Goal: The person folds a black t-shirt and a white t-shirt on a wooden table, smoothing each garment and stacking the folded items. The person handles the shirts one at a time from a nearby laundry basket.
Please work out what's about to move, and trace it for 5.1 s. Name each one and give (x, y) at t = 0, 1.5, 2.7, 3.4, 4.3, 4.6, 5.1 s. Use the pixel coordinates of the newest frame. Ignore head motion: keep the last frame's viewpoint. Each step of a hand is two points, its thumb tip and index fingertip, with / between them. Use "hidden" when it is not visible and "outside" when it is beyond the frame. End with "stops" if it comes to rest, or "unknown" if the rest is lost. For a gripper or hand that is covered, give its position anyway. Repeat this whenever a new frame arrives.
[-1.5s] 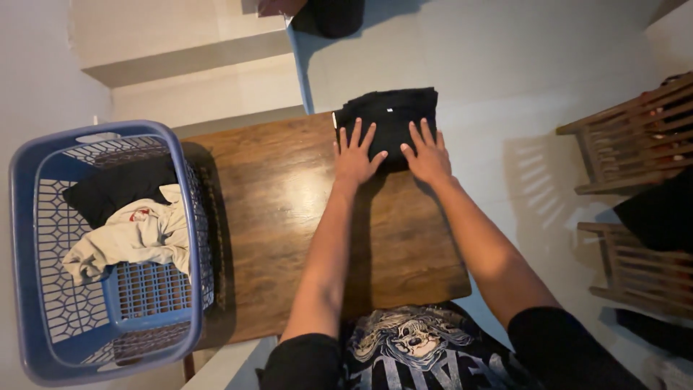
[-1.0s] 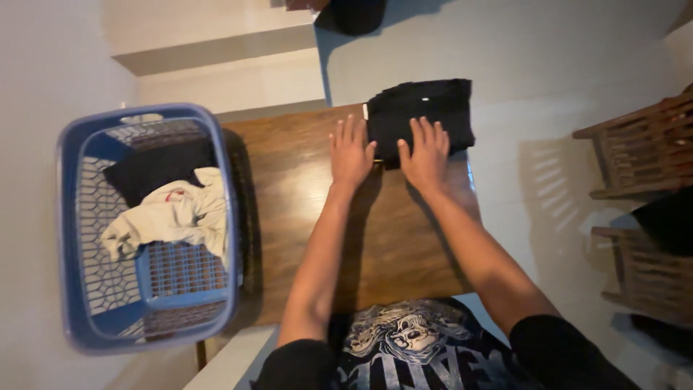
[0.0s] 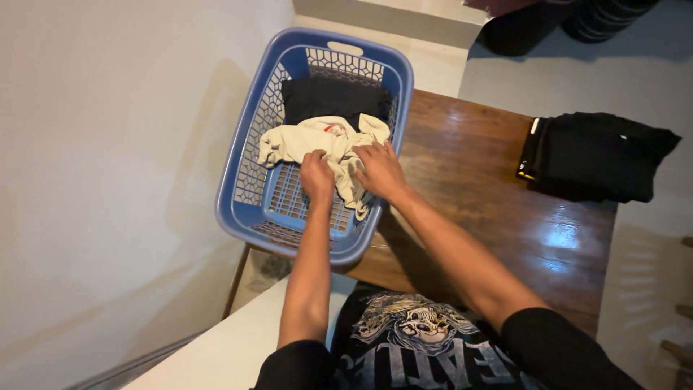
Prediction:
cream white t-shirt with red print: (328, 146) (497, 222) (517, 209) (511, 222) (498, 225) stops
left hand: (324, 158)/(324, 153) (444, 204)/(428, 202) (517, 145)/(516, 142) (472, 211)/(454, 181) (444, 203)/(446, 207) (478, 213)/(457, 187) (455, 204)/(460, 191)
right hand: (356, 172)/(353, 149) (493, 259)/(494, 235) (501, 216)/(505, 204) (483, 254)/(480, 231) (511, 245)/(506, 250) (489, 234)/(499, 219) (536, 185)/(539, 182)

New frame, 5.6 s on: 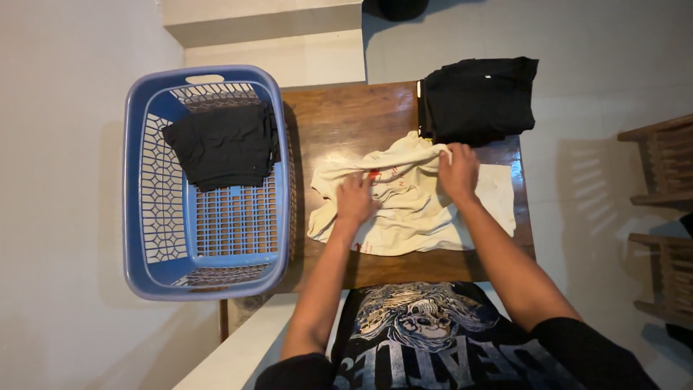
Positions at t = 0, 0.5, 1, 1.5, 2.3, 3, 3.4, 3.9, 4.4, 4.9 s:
cream white t-shirt with red print: (407, 202) (401, 212) (404, 215) (401, 211) (403, 196) (401, 216) (403, 216) (404, 204) stops
left hand: (380, 203)/(370, 175) (371, 203)/(373, 202) (373, 177)/(358, 165) (370, 183)/(361, 170) (378, 125)/(374, 111) (337, 202)/(337, 198) (341, 179)/(337, 187) (326, 172)/(322, 165) (319, 179)/(314, 171) (414, 207)/(404, 181)
right hand: (442, 153)/(446, 150) (418, 190)/(419, 175) (412, 202)/(418, 194) (408, 177)/(425, 156) (429, 141)/(443, 113) (416, 218)/(417, 220) (414, 217)/(406, 212) (444, 195)/(441, 188) (466, 186)/(466, 173) (450, 182)/(449, 173)

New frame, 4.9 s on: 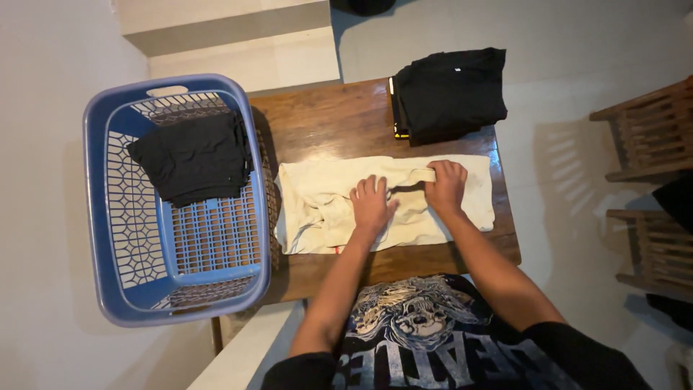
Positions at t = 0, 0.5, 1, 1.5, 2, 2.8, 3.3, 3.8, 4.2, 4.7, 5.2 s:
cream white t-shirt with red print: (390, 204) (379, 200) (382, 195) (382, 200) (383, 199) (380, 205) (379, 207) (380, 206) (380, 206) (383, 197) (404, 191)
left hand: (397, 204)/(385, 179) (367, 208)/(368, 183) (400, 218)/(396, 210) (409, 239)/(412, 231) (399, 212)/(388, 213) (365, 207)/(366, 197) (367, 204)/(373, 189) (364, 198)/(373, 181) (374, 203)/(382, 186) (396, 234)/(405, 210) (368, 211)/(357, 205)
right hand: (431, 176)/(428, 168) (482, 173)/(480, 166) (468, 184)/(479, 188) (463, 194)/(456, 182) (436, 228)/(440, 223) (482, 196)/(482, 196) (468, 185)/(475, 181) (427, 211)/(429, 191) (436, 205)/(437, 202) (429, 220)/(432, 197) (429, 199)/(428, 186)

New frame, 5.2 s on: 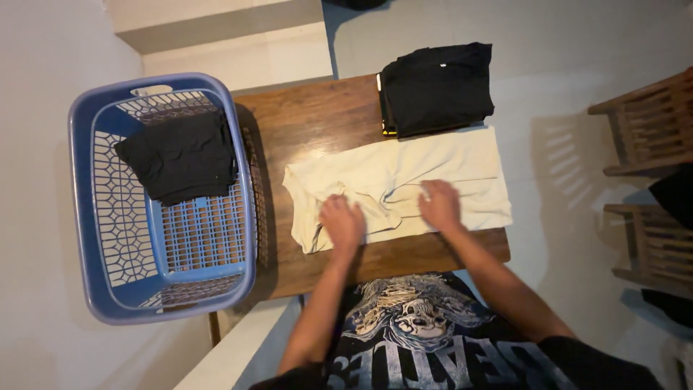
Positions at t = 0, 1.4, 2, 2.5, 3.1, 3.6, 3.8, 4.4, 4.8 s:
left hand: (359, 207)/(348, 202) (329, 234)/(337, 217) (335, 215)/(343, 201) (327, 187)/(325, 187) (363, 216)/(354, 218) (357, 233)/(358, 225) (347, 239)/(353, 231) (328, 200)/(325, 190) (324, 209)/(322, 188)
right hand: (420, 196)/(420, 183) (403, 219)/(382, 205) (391, 202)/(388, 197) (387, 184)/(396, 183) (391, 202)/(391, 204) (377, 215)/(384, 203) (380, 224)/(381, 217) (390, 192)/(393, 171) (391, 178)/(402, 159)

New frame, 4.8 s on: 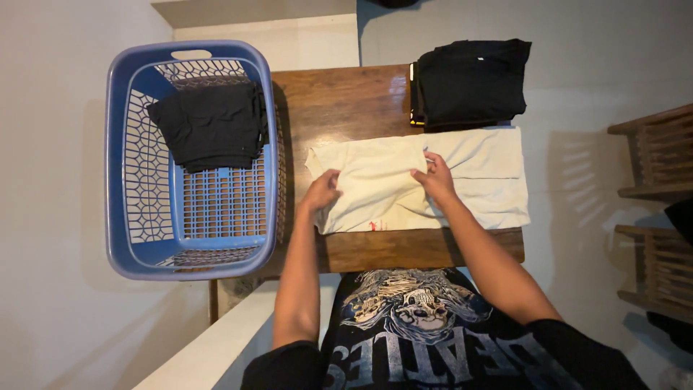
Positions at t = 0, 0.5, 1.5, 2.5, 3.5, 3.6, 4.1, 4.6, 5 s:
left hand: (341, 195)/(341, 174) (336, 218)/(331, 207) (370, 172)/(359, 130) (360, 208)/(350, 203) (355, 182)/(345, 166) (374, 193)/(373, 181) (371, 203)/(375, 189) (361, 202)/(363, 203) (418, 192)/(429, 184)
right hand: (411, 170)/(423, 154) (415, 179)/(427, 150) (408, 172)/(392, 141) (406, 201)/(403, 196) (417, 166)/(419, 163) (411, 166)/(417, 159) (410, 164)/(420, 173) (409, 192)/(418, 187) (419, 204)/(424, 198)

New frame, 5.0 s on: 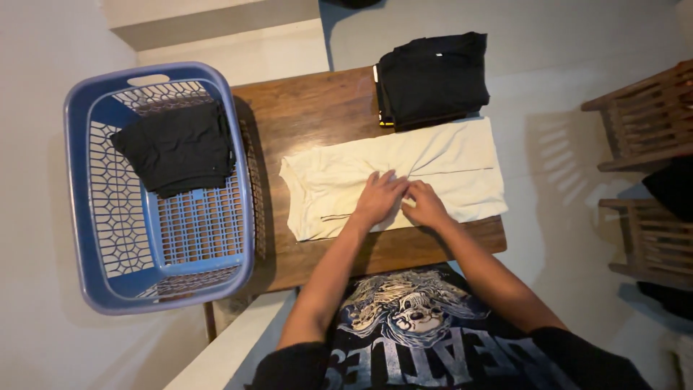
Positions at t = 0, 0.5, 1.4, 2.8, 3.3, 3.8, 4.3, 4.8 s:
left hand: (398, 193)/(408, 184) (389, 183)/(389, 184) (402, 183)/(404, 176) (381, 180)/(380, 174) (387, 186)/(386, 183) (378, 171)/(383, 158) (415, 215)/(415, 198) (401, 177)/(401, 166)
right hand: (400, 205)/(406, 198) (441, 203)/(444, 191) (480, 159)/(492, 159) (483, 172)/(494, 163) (482, 179)/(486, 184) (483, 176)/(493, 175) (487, 173)/(493, 179) (480, 177)/(488, 178)

